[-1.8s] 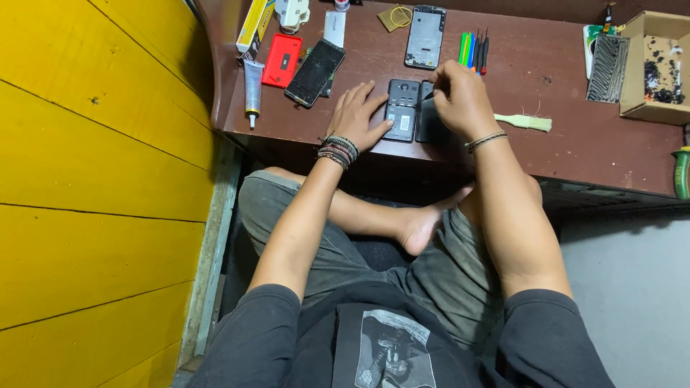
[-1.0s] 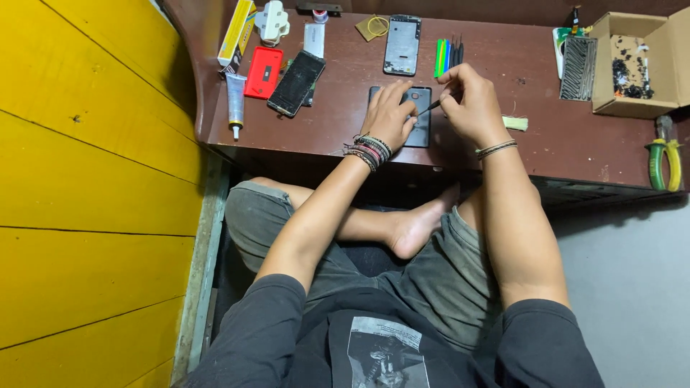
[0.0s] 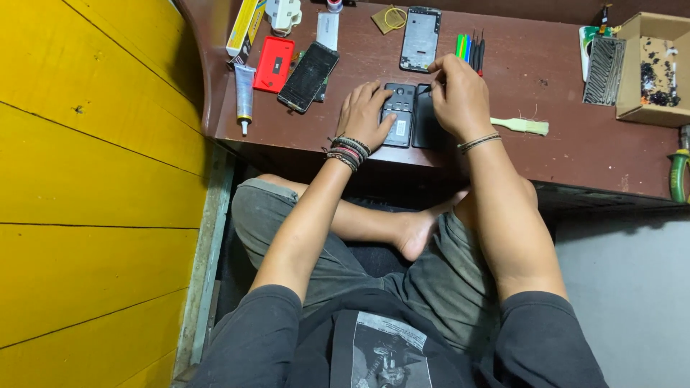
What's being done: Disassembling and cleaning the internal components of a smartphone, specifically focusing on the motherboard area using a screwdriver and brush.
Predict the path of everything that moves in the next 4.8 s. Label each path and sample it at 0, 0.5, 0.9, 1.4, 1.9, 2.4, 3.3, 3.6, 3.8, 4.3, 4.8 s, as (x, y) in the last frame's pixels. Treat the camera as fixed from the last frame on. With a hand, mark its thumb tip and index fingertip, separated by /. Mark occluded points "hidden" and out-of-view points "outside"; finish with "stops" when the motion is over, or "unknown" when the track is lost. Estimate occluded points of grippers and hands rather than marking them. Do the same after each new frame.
right hand: (439, 83)/(435, 71) (438, 87)/(434, 75) (428, 83)/(428, 79) (426, 84)/(420, 75) (434, 92)/(427, 79) (430, 91)/(425, 78) (417, 86)/(414, 78) (416, 86)/(415, 79) (413, 84)/(414, 77) (416, 85)/(416, 72) (419, 91)/(421, 83)

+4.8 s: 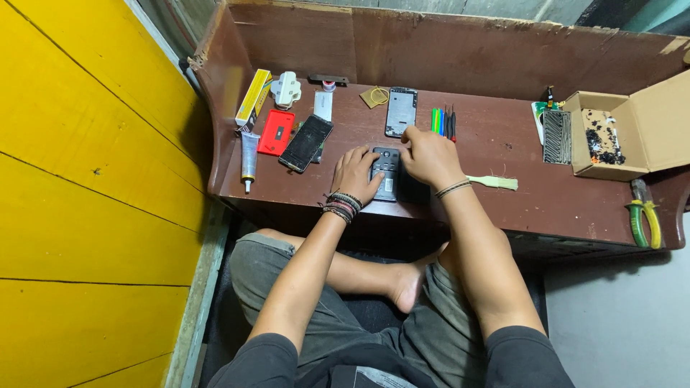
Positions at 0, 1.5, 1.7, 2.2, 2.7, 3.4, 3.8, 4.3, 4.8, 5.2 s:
small black screwdriver: hidden (415, 149) (416, 151) (432, 157) (443, 158) (408, 150) (407, 153) (400, 152) (393, 156) hidden
left hand: (381, 174)/(377, 157) (383, 174)/(378, 156) (384, 174)/(380, 156) (407, 173)/(406, 158) (410, 171)/(408, 168) (376, 165)/(370, 157) (377, 165)/(371, 156) (376, 164)/(369, 157) stops
right hand: (405, 151)/(406, 144) (419, 155)/(414, 146) (422, 156)/(416, 146) (444, 155)/(438, 144) (456, 156)/(451, 146) (415, 154)/(408, 146) (414, 156)/(408, 148) (401, 144)/(400, 138) (395, 146)/(391, 133) (386, 146)/(394, 145)

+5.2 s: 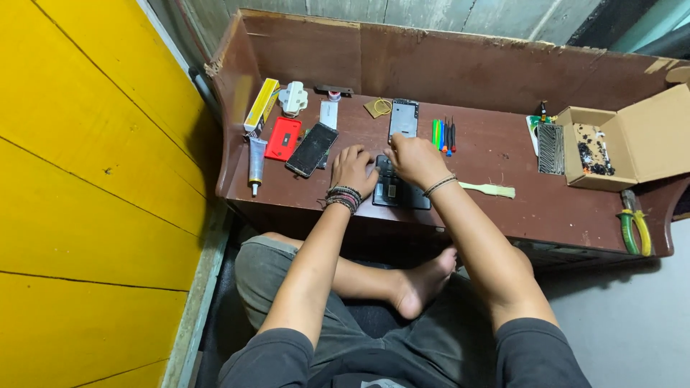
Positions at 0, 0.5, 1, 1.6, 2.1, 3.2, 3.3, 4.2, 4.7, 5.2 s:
small black screwdriver: hidden hidden hidden (403, 162) (414, 158) (418, 158) (421, 159) (454, 164) (414, 154) (389, 146)
left hand: (375, 171)/(370, 164) (378, 171)/(371, 163) (378, 171)/(371, 164) (378, 169)/(370, 161) (377, 167)/(370, 162) (377, 169)/(370, 161) (377, 169)/(371, 160) (410, 165)/(409, 166) (368, 168)/(363, 158) (374, 173)/(369, 156)
right hand: (390, 151)/(397, 151) (403, 154)/(397, 148) (400, 156)/(396, 151) (408, 159)/(409, 157) (417, 163)/(413, 154) (421, 162)/(416, 153) (424, 162)/(420, 153) (468, 162)/(464, 155) (423, 156)/(416, 149) (398, 144)/(390, 140)

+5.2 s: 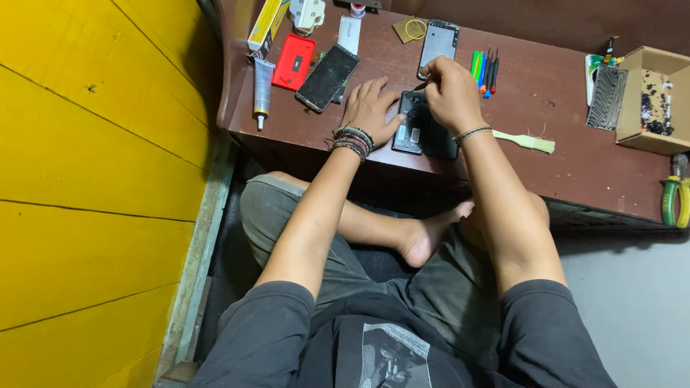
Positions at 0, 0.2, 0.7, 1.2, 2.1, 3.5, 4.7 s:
right hand: (437, 82)/(428, 75) (436, 80)/(428, 72) (416, 65)/(425, 69) (414, 70)/(415, 71) (409, 71)/(404, 70) (413, 73)/(409, 68) (431, 90)/(427, 85)

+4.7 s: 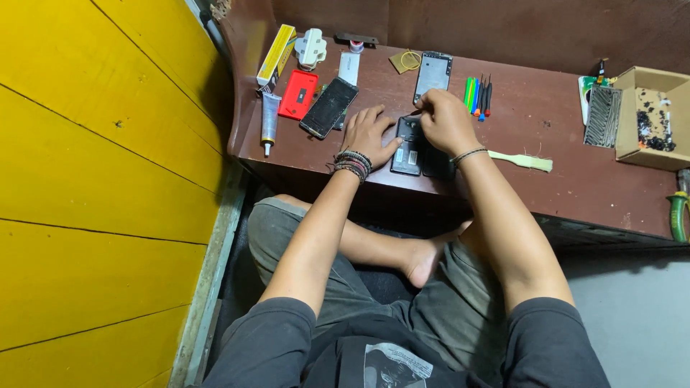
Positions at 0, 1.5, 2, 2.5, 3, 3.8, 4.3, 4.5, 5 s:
small black screwdriver: (417, 112) (494, 143) (489, 151) (481, 141) (418, 117) (415, 118) hidden hidden hidden
left hand: (399, 143)/(392, 124) (459, 144)/(454, 140) (454, 151)/(451, 149) (392, 129)/(394, 118) (398, 137)/(394, 126) (399, 141)/(397, 127) (391, 143)/(390, 131) stops
right hand: (425, 114)/(422, 109) (504, 146)/(500, 136) (500, 153)/(496, 145) (488, 145)/(483, 134) (421, 120)/(422, 114) (420, 118)/(421, 115) (402, 102)/(401, 99) (405, 101)/(405, 99) (404, 102)/(405, 94)

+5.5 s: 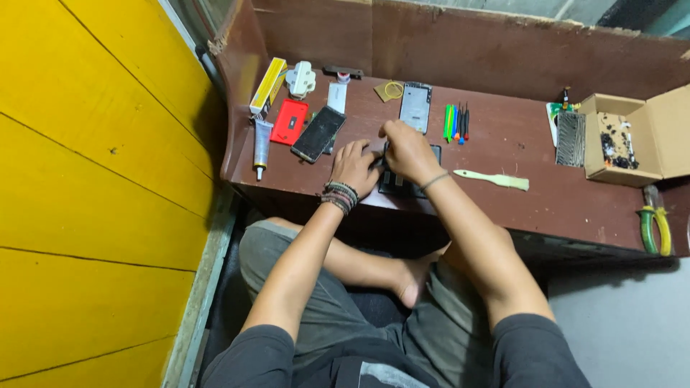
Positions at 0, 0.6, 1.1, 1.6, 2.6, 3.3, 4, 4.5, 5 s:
small black screwdriver: (385, 149) hidden hidden (394, 147) (403, 143) (415, 140) (463, 144) (439, 146) (398, 147)
left hand: (377, 169)/(378, 157) (375, 170)/(376, 160) (380, 169)/(380, 157) (381, 168)/(380, 157) (384, 167)/(383, 155) (387, 158)/(387, 144) (423, 166)/(424, 161) (377, 156)/(377, 149) (383, 162)/(380, 154)
right hand: (387, 144)/(386, 138) (387, 135)/(386, 135) (395, 146)/(397, 134) (399, 148)/(396, 138) (408, 146)/(405, 139) (423, 138)/(420, 129) (475, 144)/(475, 136) (451, 145)/(449, 137) (404, 148)/(400, 139)

